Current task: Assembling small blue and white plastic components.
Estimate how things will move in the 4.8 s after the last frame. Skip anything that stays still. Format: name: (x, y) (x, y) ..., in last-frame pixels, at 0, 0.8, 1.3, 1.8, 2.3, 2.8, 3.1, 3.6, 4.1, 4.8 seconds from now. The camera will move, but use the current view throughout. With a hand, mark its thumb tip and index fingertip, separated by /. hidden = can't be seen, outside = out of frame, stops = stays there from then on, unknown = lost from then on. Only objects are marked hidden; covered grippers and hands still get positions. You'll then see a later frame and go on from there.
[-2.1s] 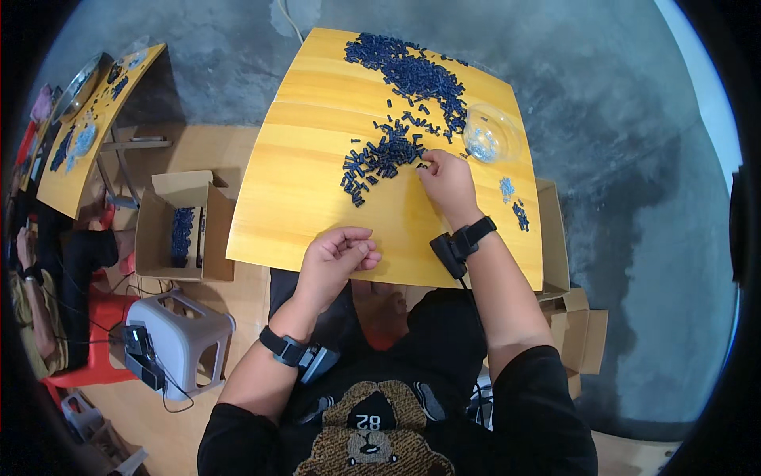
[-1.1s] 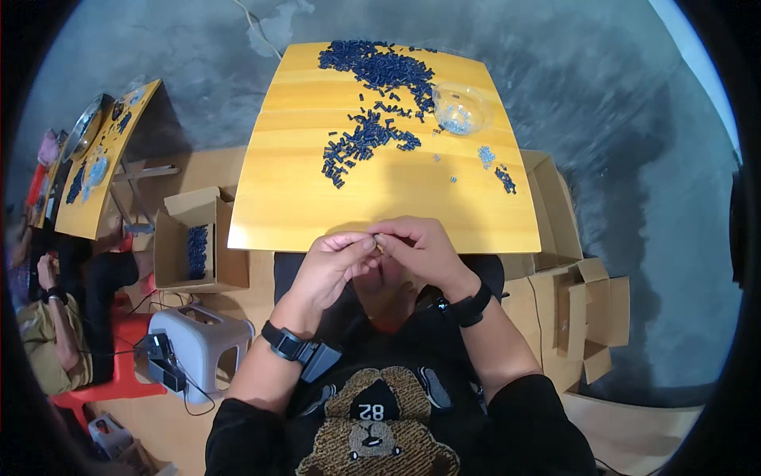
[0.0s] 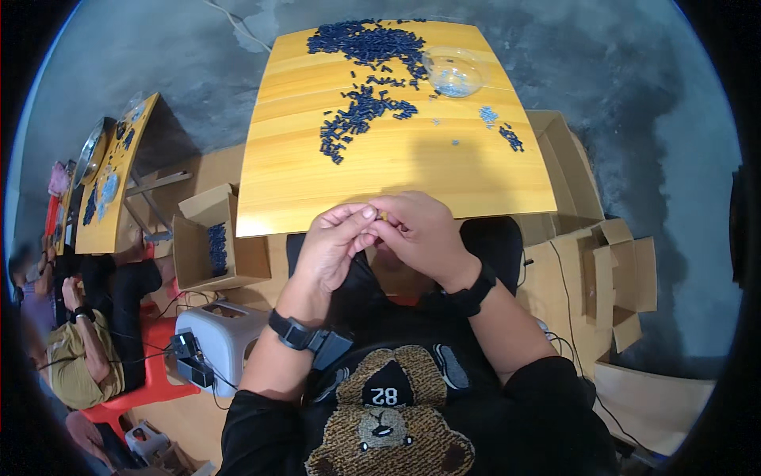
small dark blue plastic housing: (378, 214) (370, 176) (367, 179) (361, 177) (361, 175) (360, 176) (358, 175) (360, 201) (364, 210) (384, 220)
left hand: (365, 208)/(376, 209) (362, 179)/(369, 180) (362, 184)/(368, 182) (355, 181)/(362, 178) (356, 180)/(363, 177) (354, 180)/(362, 177) (352, 179)/(360, 176) (352, 201)/(360, 200) (355, 212)/(363, 210) (375, 223)/(383, 218)
right hand: (380, 224)/(376, 207) (458, 156)/(461, 153) (447, 99)/(448, 102) (440, 100)/(439, 100) (439, 102)/(442, 107) (457, 112)/(463, 113) (464, 141)/(470, 141) (433, 202)/(439, 202) (438, 187)/(441, 190) (428, 184)/(429, 181)

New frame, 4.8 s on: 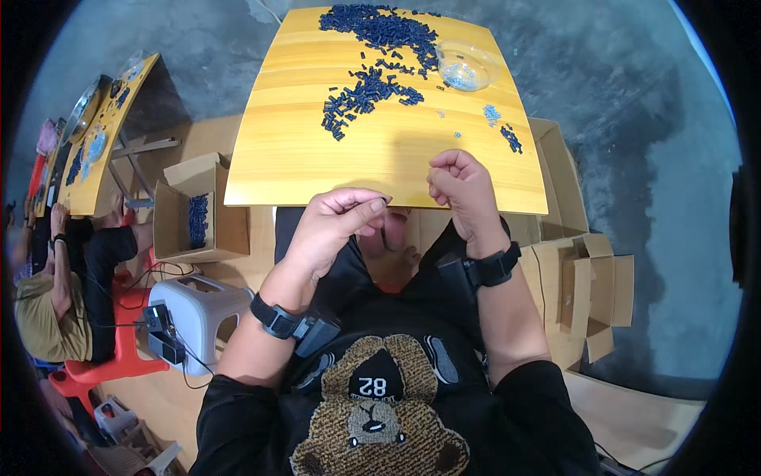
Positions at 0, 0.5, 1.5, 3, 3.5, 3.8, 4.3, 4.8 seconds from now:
small dark blue plastic housing: (385, 200) (381, 207) (381, 217) (375, 213) (378, 210) (377, 214) (363, 195) (330, 145)
tiny metal insert: hidden (403, 189) (381, 208) hidden hidden hidden hidden hidden
left hand: (376, 202)/(383, 198) (374, 214)/(378, 207) (376, 223)/(381, 215) (365, 207)/(375, 206) (368, 208)/(378, 205) (371, 212)/(378, 212) (356, 196)/(363, 199) (324, 148)/(333, 150)
right hand: (432, 171)/(433, 167) (413, 197)/(409, 191) (391, 213)/(386, 211) (384, 224)/(385, 208) (383, 223)/(385, 209) (385, 227)/(387, 215) (395, 211)/(396, 196) (373, 148)/(377, 148)

